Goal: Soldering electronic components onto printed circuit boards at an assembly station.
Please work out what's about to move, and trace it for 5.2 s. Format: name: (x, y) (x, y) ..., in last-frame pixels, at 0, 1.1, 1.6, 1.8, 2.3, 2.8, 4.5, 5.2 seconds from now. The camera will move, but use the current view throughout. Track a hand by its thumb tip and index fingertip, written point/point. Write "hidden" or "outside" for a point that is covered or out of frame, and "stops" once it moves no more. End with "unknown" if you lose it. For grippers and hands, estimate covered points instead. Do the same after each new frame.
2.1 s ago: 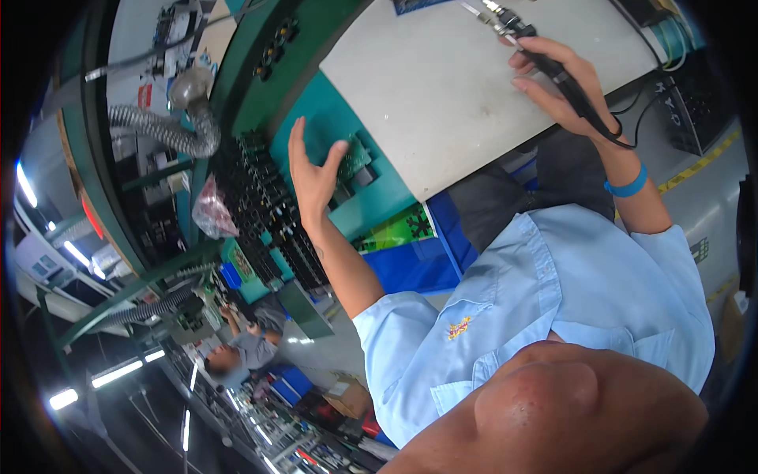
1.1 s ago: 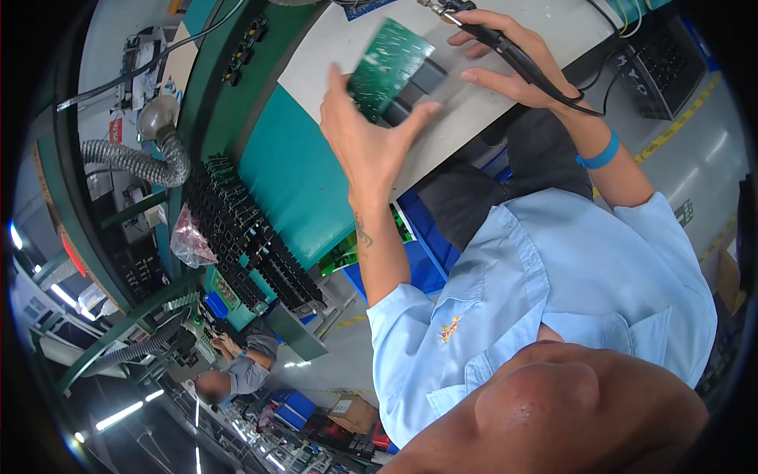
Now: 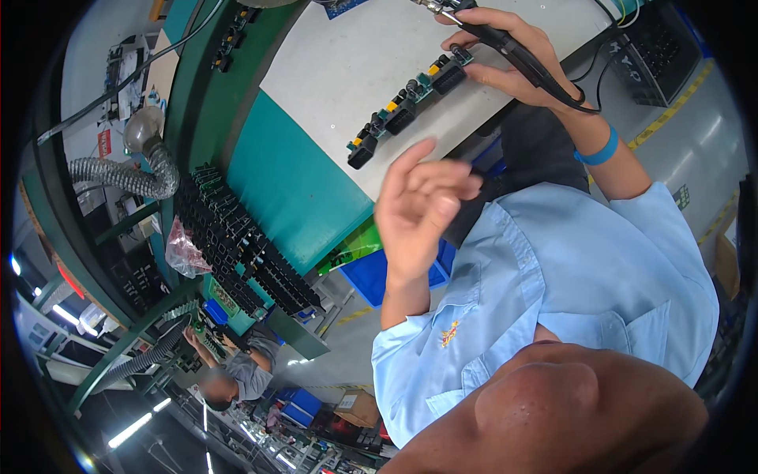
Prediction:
black soldering iron with solder feeder: (497, 39) (511, 51) (521, 50) (521, 48) (515, 41) (519, 42) (488, 150) (533, 60)
left hand: (441, 193)/(424, 143) (373, 88)/(356, 84) (352, 124)/(325, 108) (349, 134)/(327, 117) (352, 135)/(329, 117) (382, 142)/(344, 127) (373, 123)/(350, 112) (372, 123)/(352, 113)
right hand: (456, 72)/(452, 15) (464, 68)/(446, 27) (472, 65)/(461, 26) (473, 61)/(468, 22) (474, 53)/(477, 6) (477, 51)/(481, 6) (481, 157)/(459, 147) (508, 61)/(494, 36)

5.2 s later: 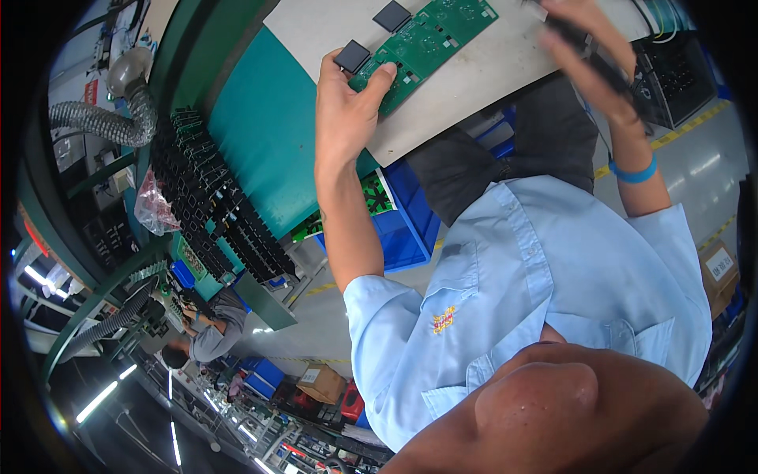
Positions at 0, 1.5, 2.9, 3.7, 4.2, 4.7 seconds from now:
black soldering iron with solder feeder: (578, 41) (551, 99) (594, 20) (575, 2) outside outside
long green circuit board: (420, 45) (426, 41) (424, 43) (207, 9) hidden hidden
left hand: (388, 69)/(364, 56) (419, 39)/(399, 13) (414, 39)/(393, 17) (247, 40)/(233, 46) (247, 217)/(218, 238) (324, 230)/(309, 239)
right hand: (550, 36)/(544, 7) (533, 102)/(529, 75) (557, 2)/outside outside outside outside

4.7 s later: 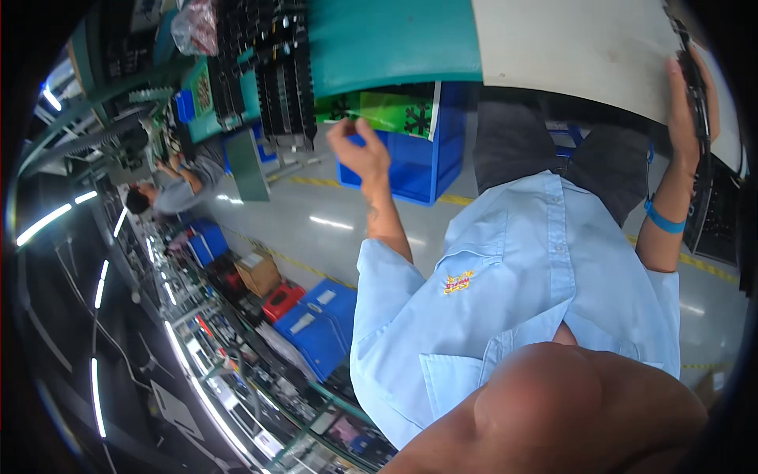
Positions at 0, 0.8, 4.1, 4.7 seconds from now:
green and black printed cardboard sheet: (381, 111) (382, 104) (385, 186) (386, 204)
left hand: (362, 119)/(341, 121) (393, 141)/(392, 137) (348, 211)/(350, 206) (337, 236)/(335, 224)

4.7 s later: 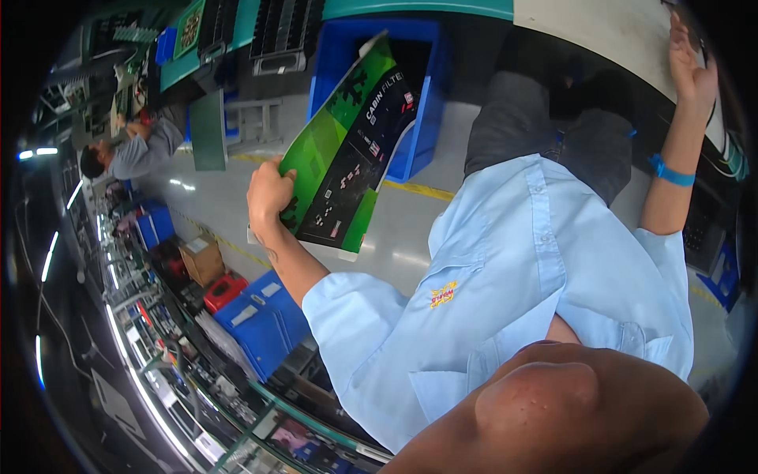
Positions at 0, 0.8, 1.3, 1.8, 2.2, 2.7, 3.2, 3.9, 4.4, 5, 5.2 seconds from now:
green and black printed cardboard sheet: (346, 148) (318, 143) (302, 161) (321, 162) (332, 152) (414, 158) (437, 157) (359, 140) (363, 132) (368, 131) (369, 127)
left hand: (286, 176)/(285, 165) (267, 178)/(231, 195) (332, 206)/(320, 196) (318, 217)/(310, 209) (317, 214)/(302, 199) (325, 203)/(329, 185) (361, 182)/(355, 138) (335, 159)/(328, 159) (337, 161)/(335, 167) (320, 166)/(317, 165) (319, 172)/(316, 169)

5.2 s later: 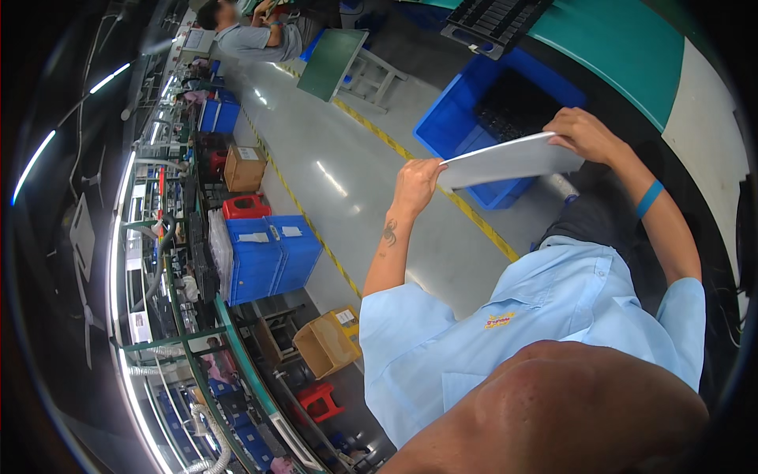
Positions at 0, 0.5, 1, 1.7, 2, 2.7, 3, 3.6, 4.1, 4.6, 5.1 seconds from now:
green and black printed cardboard sheet: (503, 161) (506, 156) (493, 138) (462, 152) (465, 150) (472, 142) stops
stack of green circuit boards: hidden hidden hidden (510, 133) (510, 133) (510, 133) (510, 133) hidden hidden (515, 160) (499, 141)
left hand: (444, 169)/(441, 164) (428, 165)/(434, 156) (539, 179)/(507, 143) (446, 156)/(428, 151) (452, 146)/(425, 147) (484, 117)/(500, 114) (537, 132)/(522, 137) (545, 148)/(521, 152) (546, 138)/(524, 145) (520, 145)/(501, 156) (499, 147)/(476, 151)
right hand: (559, 137)/(554, 128) (580, 133)/(573, 125) (525, 126)/(524, 117) (628, 160)/(628, 145) (666, 189)/(662, 186) (612, 143)/(610, 126) (659, 217)/(660, 198) (668, 249)/(671, 238) (668, 268)/(672, 263) (667, 255)/(668, 250) (660, 228)/(660, 216)

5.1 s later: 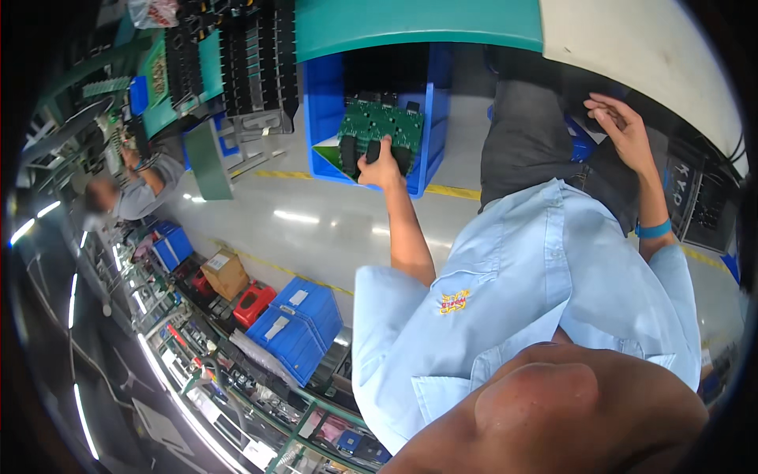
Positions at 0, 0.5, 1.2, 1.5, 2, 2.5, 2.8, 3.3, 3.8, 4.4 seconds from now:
stack of green circuit boards: (381, 134) (372, 169) outside outside outside stops
left hand: (385, 140)/(370, 156) (347, 218)/(347, 177) outside outside outside outside outside unknown
right hand: (598, 115)/(590, 98) (603, 138)/(596, 114) unknown

